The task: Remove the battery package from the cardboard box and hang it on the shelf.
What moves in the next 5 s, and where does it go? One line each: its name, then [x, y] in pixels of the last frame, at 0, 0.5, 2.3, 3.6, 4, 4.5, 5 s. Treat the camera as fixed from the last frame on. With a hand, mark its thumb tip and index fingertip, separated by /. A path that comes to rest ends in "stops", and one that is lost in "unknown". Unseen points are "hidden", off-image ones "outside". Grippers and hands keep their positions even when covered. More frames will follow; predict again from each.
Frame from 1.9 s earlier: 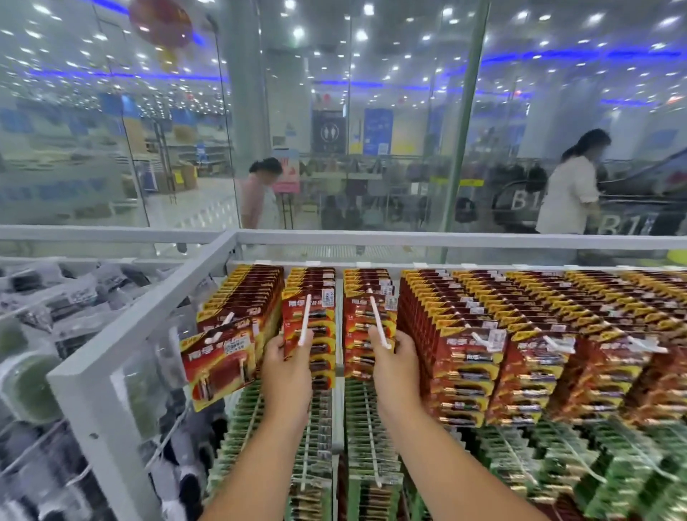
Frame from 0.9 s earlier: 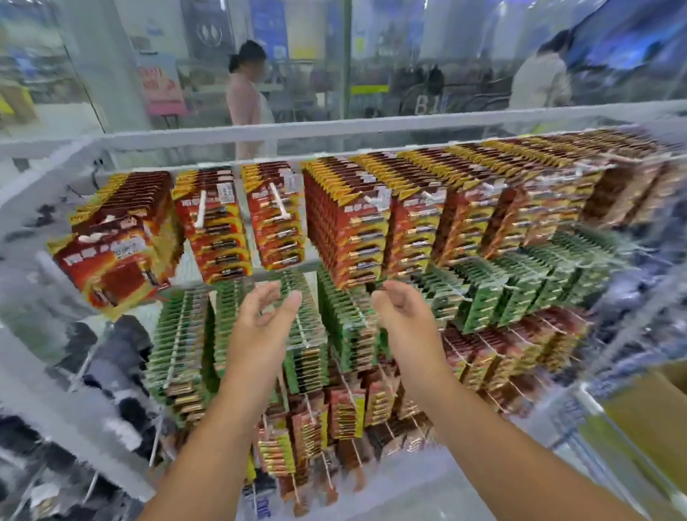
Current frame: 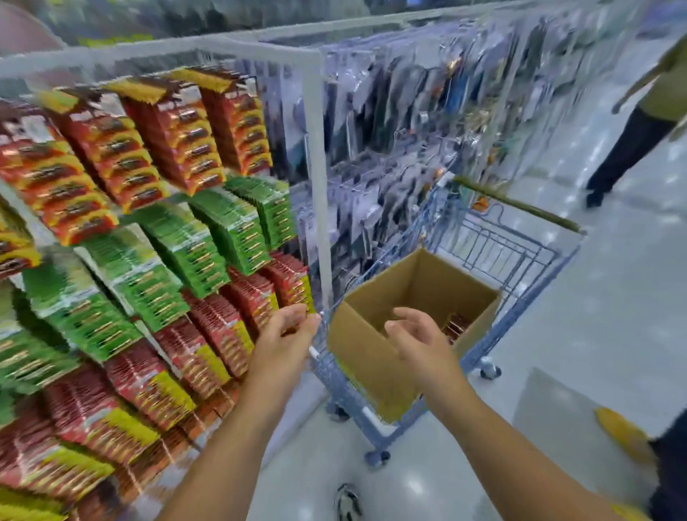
red and yellow battery pack: hidden hidden [388, 361] [423, 254] [257, 454] hidden hidden
red and yellow battery pack: hidden hidden [404, 325] [416, 222] [285, 304] hidden hidden
left hand: [312, 312]/[309, 306] [393, 258]/[389, 257] [392, 369]/[391, 381] [353, 293]/[342, 295] [140, 469]/[115, 468] unknown
right hand: [387, 322]/[389, 312] [439, 268]/[439, 264] [398, 334]/[398, 336] [373, 236]/[357, 250] [226, 299]/[219, 316] outside unknown

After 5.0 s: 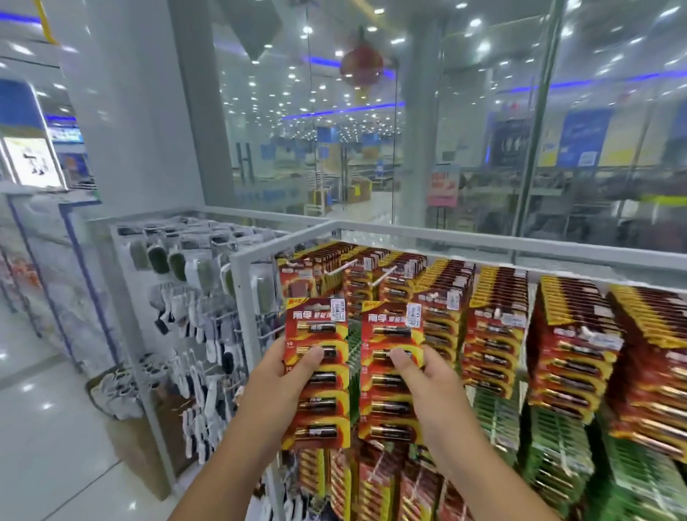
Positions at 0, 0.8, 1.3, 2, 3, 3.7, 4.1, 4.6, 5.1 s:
red and yellow battery pack: [317, 374] [290, 290] [319, 277] [331, 276] [361, 304] stops
red and yellow battery pack: [391, 373] [330, 304] [360, 290] [372, 288] [396, 306] stops
left hand: [320, 342]/[319, 334] [318, 282]/[322, 282] [343, 284]/[340, 281] [343, 301]/[338, 301] [487, 444]/[483, 438] unknown
right hand: [392, 337]/[389, 338] [365, 307]/[360, 307] [379, 294]/[385, 298] [393, 304]/[401, 313] outside unknown

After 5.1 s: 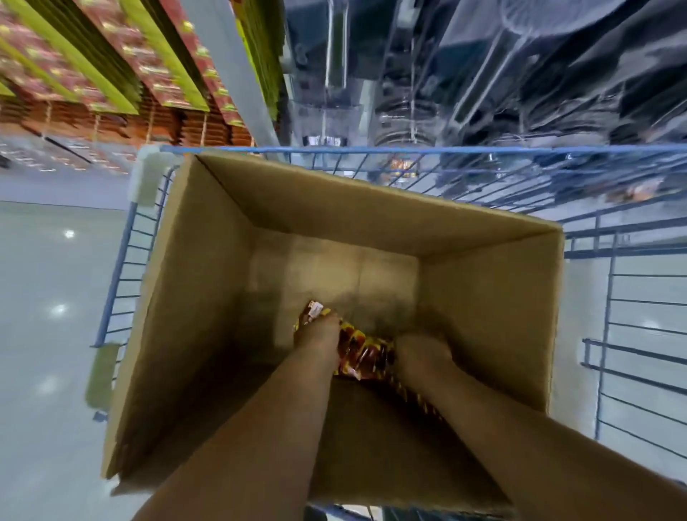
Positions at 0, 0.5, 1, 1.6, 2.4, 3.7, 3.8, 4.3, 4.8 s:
red and yellow battery pack: [318, 324] [324, 327] [321, 305] [189, 324] hidden hidden hidden hidden hidden
red and yellow battery pack: hidden hidden [395, 305] [426, 240] hidden hidden hidden hidden hidden
left hand: [339, 310]/[336, 324] [362, 319]/[341, 334] [328, 304]/[315, 292] [174, 281]/[162, 241] unknown
right hand: [396, 353]/[395, 345] [399, 349]/[403, 342] [398, 320]/[402, 308] [424, 255]/[402, 211] unknown

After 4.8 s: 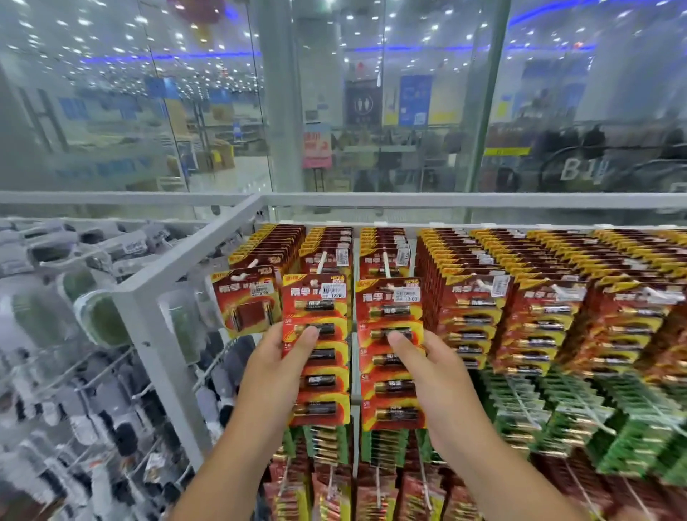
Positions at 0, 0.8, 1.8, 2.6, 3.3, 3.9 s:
red and yellow battery pack: [317, 350] [329, 300] [322, 297] hidden hidden hidden
red and yellow battery pack: [391, 353] [382, 300] [381, 296] hidden hidden hidden
left hand: [313, 322]/[316, 316] [324, 283]/[316, 287] [320, 350]/[309, 340] outside outside outside
right hand: [394, 327]/[384, 326] [383, 285]/[388, 291] [388, 355]/[404, 348] outside outside outside

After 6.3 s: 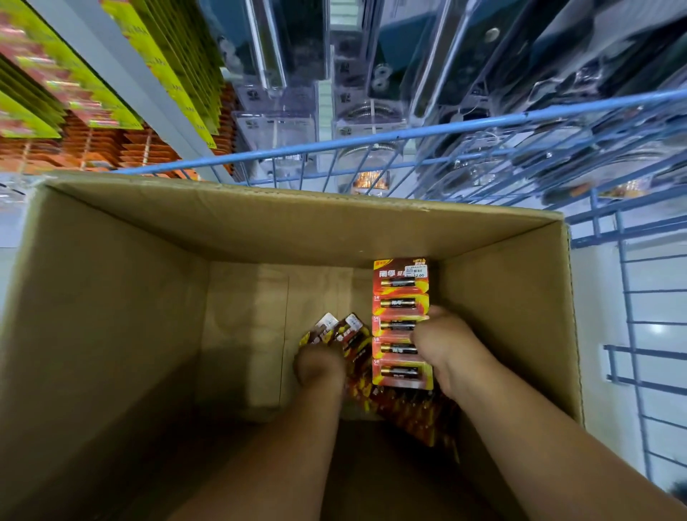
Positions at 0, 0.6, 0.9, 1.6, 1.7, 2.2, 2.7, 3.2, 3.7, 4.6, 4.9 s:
red and yellow battery pack: [322, 338] [353, 325] [343, 327] [119, 422] outside hidden hidden hidden hidden hidden hidden
red and yellow battery pack: [401, 324] [409, 327] [402, 325] [338, 339] [303, 345] hidden hidden hidden hidden hidden hidden
left hand: [337, 347]/[329, 352] [347, 331]/[346, 330] [347, 334]/[330, 321] [49, 356]/[94, 329] outside unknown
right hand: [397, 327]/[391, 325] [420, 332]/[407, 328] [404, 326]/[394, 332] [334, 352]/[331, 298] [265, 329]/[280, 268] unknown

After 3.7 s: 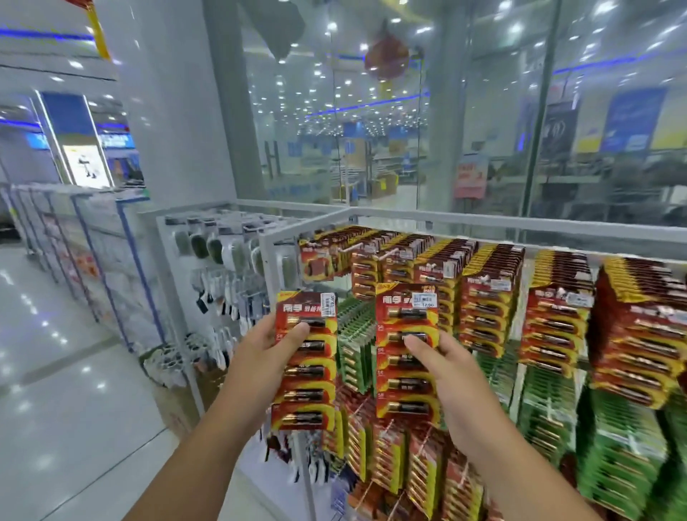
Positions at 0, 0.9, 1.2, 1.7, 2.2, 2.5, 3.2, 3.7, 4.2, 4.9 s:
red and yellow battery pack: [305, 361] [327, 282] [331, 282] [340, 281] [360, 270] [359, 270] [361, 270] [361, 270] hidden hidden
red and yellow battery pack: [407, 352] [376, 295] [378, 292] [384, 290] [400, 281] [391, 278] [396, 277] [396, 277] hidden hidden
left hand: [304, 322]/[309, 313] [331, 254]/[331, 252] [333, 259]/[335, 256] [341, 258]/[344, 255] [355, 255]/[350, 262] [352, 259]/[350, 264] [350, 290]/[350, 287] [403, 337]/[404, 332] outside unknown
right hand: [408, 330]/[404, 324] [374, 278]/[378, 277] [380, 280]/[380, 277] [382, 274]/[385, 274] [397, 268]/[411, 274] [382, 258]/[400, 274] [379, 296]/[405, 297] [479, 391]/[493, 392] unknown

